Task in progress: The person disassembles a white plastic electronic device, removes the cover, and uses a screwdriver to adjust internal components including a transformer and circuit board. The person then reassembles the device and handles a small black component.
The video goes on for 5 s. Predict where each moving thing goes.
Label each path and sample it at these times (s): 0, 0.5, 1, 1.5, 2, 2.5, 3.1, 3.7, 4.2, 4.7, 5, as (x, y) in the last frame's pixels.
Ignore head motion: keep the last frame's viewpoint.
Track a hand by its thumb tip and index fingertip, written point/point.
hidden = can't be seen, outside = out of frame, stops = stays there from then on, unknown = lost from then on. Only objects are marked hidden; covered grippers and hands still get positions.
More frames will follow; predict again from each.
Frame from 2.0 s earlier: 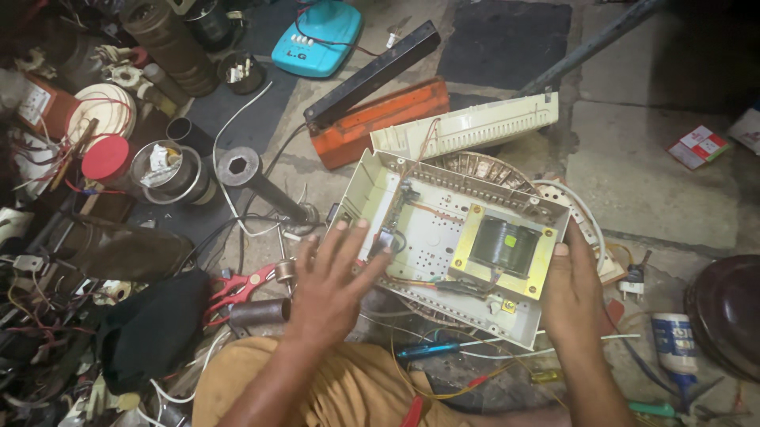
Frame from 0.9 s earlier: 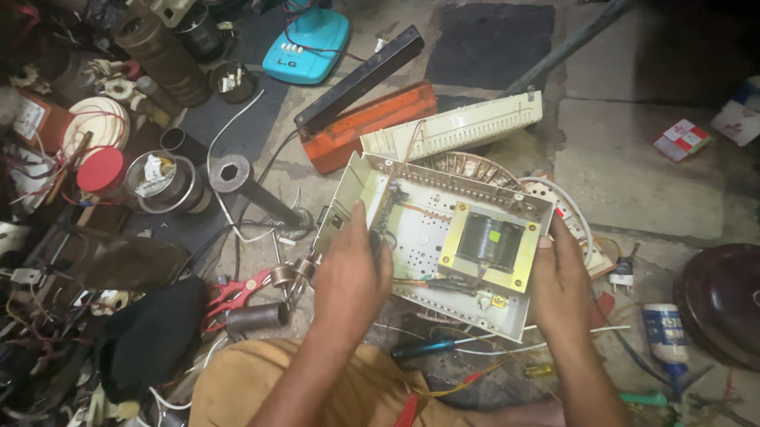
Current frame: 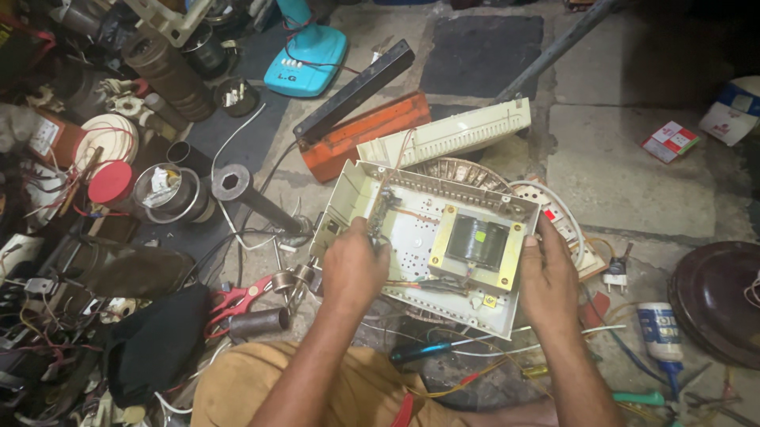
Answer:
left hand: (386, 248)/(365, 235) (385, 249)/(365, 236) (387, 241)/(367, 233) (389, 237)/(369, 231) (389, 241)/(368, 233) (390, 242)/(371, 234) (399, 242)/(372, 225) (394, 244)/(366, 232) (397, 252)/(377, 233) (337, 221)/(336, 200) (329, 215)/(334, 201)
right hand: (530, 240)/(539, 212) (530, 240)/(539, 213) (530, 240)/(538, 212) (538, 243)/(545, 216) (548, 279)/(545, 255) (549, 298)/(541, 259) (537, 278)/(551, 249) (521, 323)/(532, 300) (533, 326)/(539, 297) (558, 321)/(556, 310) (501, 345)/(513, 334)

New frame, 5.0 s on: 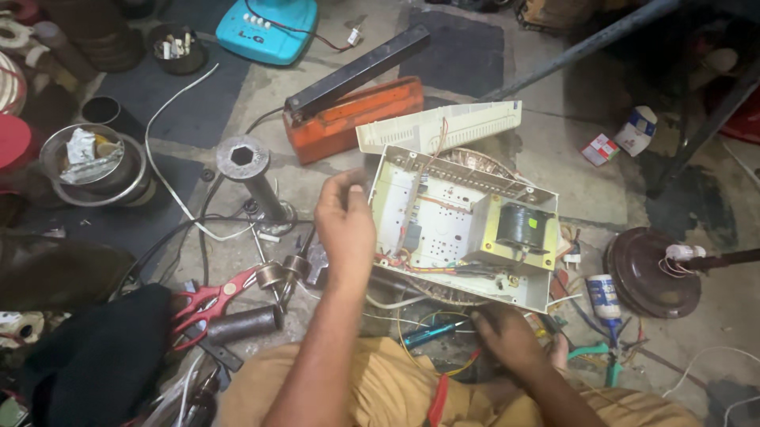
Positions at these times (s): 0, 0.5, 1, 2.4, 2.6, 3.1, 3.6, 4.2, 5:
open white plastic device case with transformer: (460, 229) (461, 228) (463, 229) (468, 228) (465, 223) (465, 224) (459, 227) (451, 225) (442, 227)
left hand: (356, 188)/(362, 174) (363, 192)/(370, 178) (363, 193)/(371, 178) (368, 193)/(374, 178) (367, 192)/(374, 177) (369, 192)/(375, 179) (395, 205)/(396, 177) (425, 217)/(409, 179) (426, 224)/(413, 182)
right hand: (478, 318)/(482, 308) (580, 254)/(580, 249) (440, 170)/(434, 156) (457, 146)/(451, 115) (443, 160)/(436, 138) (435, 173)/(439, 162) (453, 162)/(451, 148) (502, 180)/(505, 162) (554, 242)/(558, 225)

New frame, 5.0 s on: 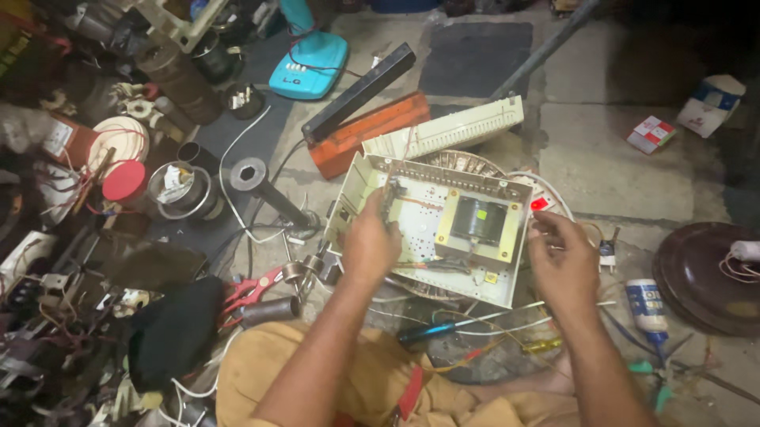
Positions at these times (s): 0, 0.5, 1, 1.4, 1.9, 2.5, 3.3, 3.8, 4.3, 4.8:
thick white power cord: (558, 198) (558, 198) (558, 198) (449, 308) (528, 319) (560, 363) (528, 340) (461, 396) (499, 390) (517, 418)
left hand: (393, 224)/(378, 187) (396, 221)/(375, 190) (405, 331)/(408, 296) (411, 345)/(395, 333) (404, 365)/(388, 351) (408, 363)/(416, 350) (438, 425)/(445, 396) (387, 344)/(409, 371) (378, 357)/(391, 345) (410, 401)/(409, 355)
right hand: (534, 234)/(540, 215) (538, 234)/(542, 218) (548, 258)/(552, 245) (538, 272)/(553, 256) (644, 262)/(588, 247) (659, 329)/(643, 325) (504, 396)/(488, 389) outside (600, 407)/(569, 410) outside

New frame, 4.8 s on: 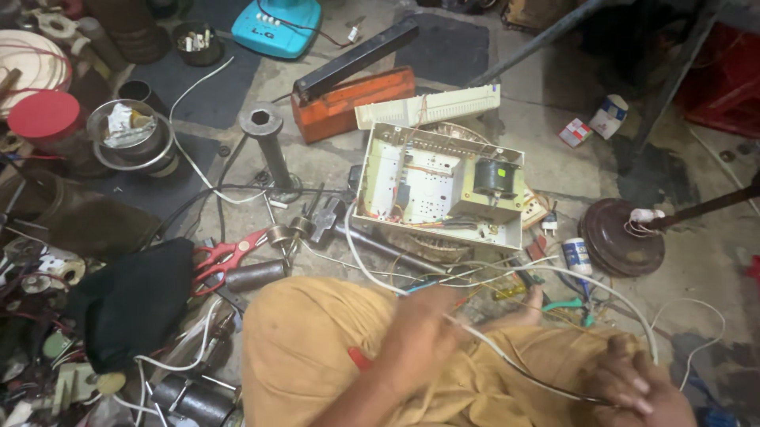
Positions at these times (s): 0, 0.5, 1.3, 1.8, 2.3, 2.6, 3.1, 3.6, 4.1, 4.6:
thick white power cord: (505, 356) (519, 369) (255, 340) (320, 338) (310, 338) (317, 345) (343, 333) (333, 346) (335, 344) (329, 344)
left hand: (462, 330)/(457, 292) (412, 358)/(383, 342) (452, 306)/(453, 290) (560, 297)/(559, 277) (468, 255)/(473, 260) (508, 340)/(520, 314) (461, 315)/(463, 287) (455, 284)/(464, 262) (470, 296)/(467, 297) (465, 299)/(464, 296)
right hand: (643, 345)/(620, 351) (699, 340)/(669, 324) (618, 285)/(611, 270) (565, 301)/(569, 266) (559, 320)/(557, 273) (523, 322)/(519, 279) (536, 314)/(536, 296) (510, 317)/(515, 307) (507, 309)/(510, 299) (489, 315)/(491, 308)

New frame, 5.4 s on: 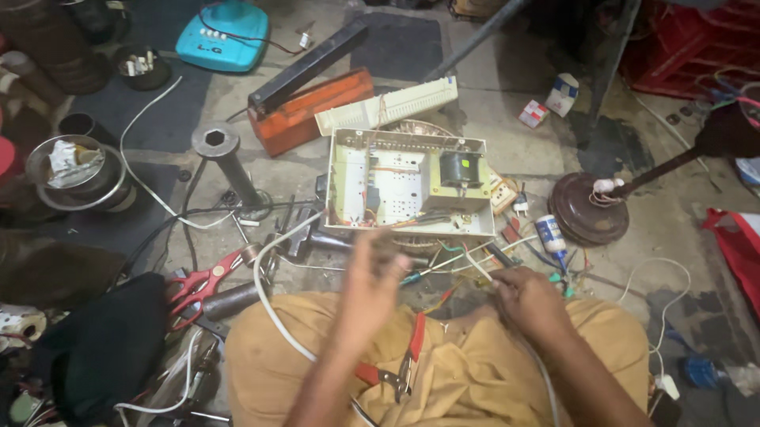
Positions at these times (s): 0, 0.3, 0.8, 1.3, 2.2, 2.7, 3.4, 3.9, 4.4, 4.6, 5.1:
open white plastic device case with transformer: (410, 183) (410, 183) (414, 178) (423, 173) (418, 174) (411, 178) (412, 178) (414, 182) (415, 179) (421, 177) (411, 176)
thick white power cord: (299, 348) (321, 373) (320, 384) (469, 301) stops
left hand: (403, 258)/(386, 229) (316, 183)/(305, 172) (319, 178)/(314, 176) (323, 175)/(320, 173) (328, 165)/(322, 162) (446, 223)/(428, 203) (446, 229)/(430, 217) (446, 230)/(436, 217) (425, 212)/(422, 199) (390, 186)/(394, 168) (391, 197)/(400, 172)
right hand: (495, 285)/(491, 270) (494, 295)/(491, 277) (488, 280)/(489, 256) (517, 231)/(520, 213) (495, 194)/(491, 174) (496, 190)/(492, 173) (498, 191)/(496, 173) (496, 193)/(495, 173) (496, 195)/(493, 176) (498, 195)/(495, 174) (495, 202)/(491, 172)

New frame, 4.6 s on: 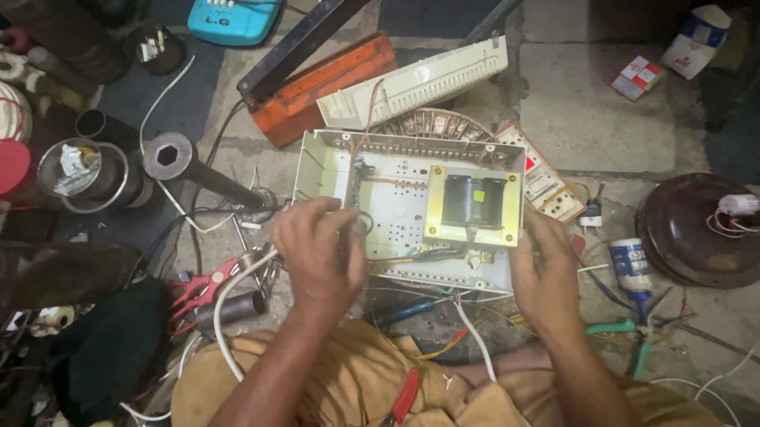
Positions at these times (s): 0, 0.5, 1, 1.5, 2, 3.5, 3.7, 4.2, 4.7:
open white plastic device case with transformer: (407, 212) (399, 207) (398, 209) (397, 206) (397, 205) (375, 213) (371, 216) (374, 216) (368, 219)
left hand: (356, 230)/(354, 213) (363, 241)/(369, 215) (354, 240)/(362, 216) (356, 241)/(364, 216) (357, 243)/(367, 218) (355, 245)/(358, 228) stops
right hand: (522, 238)/(522, 207) (516, 248)/(517, 203) (516, 248)/(516, 205) (523, 244)/(553, 189) (485, 256)/(496, 207) (449, 234)/(474, 198) (447, 228)/(452, 185) (461, 225)/(460, 199) (443, 234)/(446, 222)

